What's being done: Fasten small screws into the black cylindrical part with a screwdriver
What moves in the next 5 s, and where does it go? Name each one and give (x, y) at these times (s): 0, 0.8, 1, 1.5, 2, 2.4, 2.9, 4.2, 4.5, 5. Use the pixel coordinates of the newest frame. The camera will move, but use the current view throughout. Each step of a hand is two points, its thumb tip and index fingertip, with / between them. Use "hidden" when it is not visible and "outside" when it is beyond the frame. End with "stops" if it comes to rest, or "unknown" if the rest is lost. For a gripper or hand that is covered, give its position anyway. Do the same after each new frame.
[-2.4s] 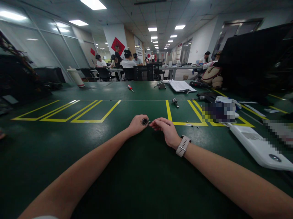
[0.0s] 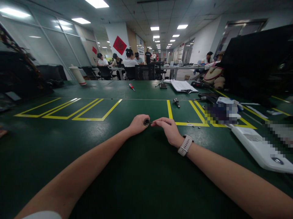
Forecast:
right hand: (157, 121)/(153, 124) (158, 119)/(155, 121) (158, 119)/(155, 120) (158, 119)/(155, 120) (160, 120)/(157, 122) (162, 121)/(160, 122) (163, 120)/(161, 122) (155, 122)/(151, 124) (158, 119)/(155, 121) (156, 121)/(153, 124)

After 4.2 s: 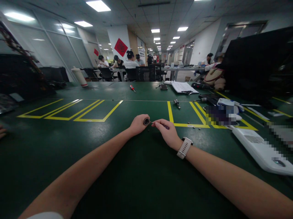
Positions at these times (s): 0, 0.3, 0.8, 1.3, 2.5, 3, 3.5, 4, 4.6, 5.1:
right hand: (156, 123)/(152, 125) (159, 120)/(155, 122) (157, 123)/(154, 125) (159, 121)/(157, 122) (158, 120)/(155, 122) (155, 123)/(153, 126) (159, 119)/(156, 121) (158, 120)/(155, 123) (161, 120)/(158, 121) (162, 121)/(160, 123)

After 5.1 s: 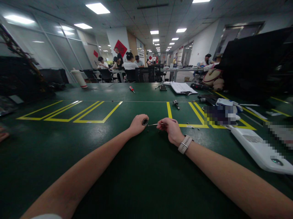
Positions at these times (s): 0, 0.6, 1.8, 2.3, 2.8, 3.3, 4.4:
black cylindrical part with silver rim: (145, 122) (144, 121) (132, 111) (134, 135) (151, 151) (153, 153) (161, 165)
purple-handled screwdriver: (159, 124) (165, 123) (146, 146) (182, 175) (195, 163) (196, 177) (193, 198)
left hand: (147, 123)/(147, 123) (149, 122)/(147, 122) (141, 111)/(136, 111) (148, 138)/(143, 130) (153, 157)/(155, 142) (157, 160)/(157, 145) (165, 170)/(167, 156)
right hand: (161, 121)/(159, 123) (159, 123)/(157, 126) (142, 151)/(137, 148) (180, 184)/(167, 172) (187, 153)/(189, 170) (183, 171)/(187, 188) (180, 194)/(171, 191)

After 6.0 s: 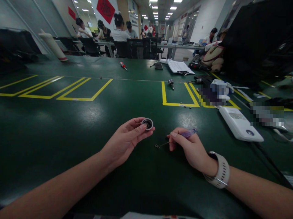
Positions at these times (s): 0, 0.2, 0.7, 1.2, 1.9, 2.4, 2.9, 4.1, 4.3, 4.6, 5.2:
black cylindrical part with silver rim: (147, 125) (147, 127) (151, 132) (152, 136) (146, 133) (146, 124) (147, 127) (149, 138) (149, 137) (140, 116) (128, 99)
purple-handled screwdriver: (179, 137) (182, 144) (187, 158) (179, 158) (186, 145) (177, 138) (178, 156) (174, 161) (174, 159) (174, 140) (145, 98)
small metal screw: (156, 145) (156, 145) (156, 145) (156, 145) (156, 145) (156, 145) (156, 136) hidden hidden hidden hidden
small metal screw: (158, 147) (162, 151) (156, 135) hidden hidden hidden hidden hidden hidden hidden hidden
left hand: (147, 127)/(147, 120) (147, 129)/(148, 120) (153, 135)/(153, 125) (154, 138)/(156, 129) (150, 133)/(150, 125) (149, 128)/(148, 120) (150, 131)/(147, 121) (150, 138)/(154, 133) (151, 137)/(153, 132) (145, 124)/(144, 110) (135, 103)/(130, 99)
right hand: (171, 133)/(171, 143) (171, 140)/(172, 153) (178, 157)/(171, 159) (167, 155)/(162, 154) (174, 141)/(168, 147) (170, 133)/(169, 142) (168, 154)/(164, 156) (164, 159)/(158, 157) (164, 159)/(158, 156) (166, 139)/(161, 138) (141, 97)/(140, 98)

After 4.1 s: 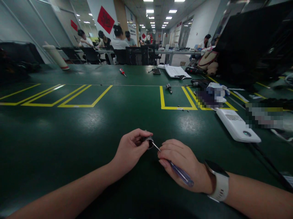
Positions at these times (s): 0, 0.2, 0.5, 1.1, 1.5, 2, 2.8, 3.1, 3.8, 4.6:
black cylindrical part with silver rim: (148, 142) (148, 142) (139, 121) (128, 105) (129, 107) stops
purple-handled screwdriver: (172, 164) (172, 163) (172, 143) (143, 103) (142, 108) (142, 110) (139, 109) stops
left hand: (149, 142)/(152, 137) (150, 141)/(152, 136) (144, 129)/(142, 115) (134, 108)/(129, 104) (134, 109)/(131, 109) stops
right hand: (163, 163)/(157, 161) (163, 163)/(157, 160) (164, 143)/(160, 142) (140, 103)/(139, 104) (136, 108)/(132, 108) (137, 110)/(132, 110) (139, 109)/(135, 110) stops

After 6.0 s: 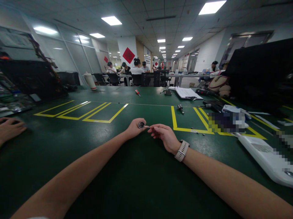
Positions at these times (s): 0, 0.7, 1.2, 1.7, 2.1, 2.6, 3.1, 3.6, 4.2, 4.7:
right hand: (154, 128)/(151, 128) (156, 128)/(152, 128) (156, 128)/(152, 129) (156, 128)/(153, 130) (158, 128)/(156, 131) (153, 129)/(150, 130) (155, 129)/(152, 131) (154, 129)/(152, 131) (155, 128)/(152, 130) (158, 129)/(156, 132)

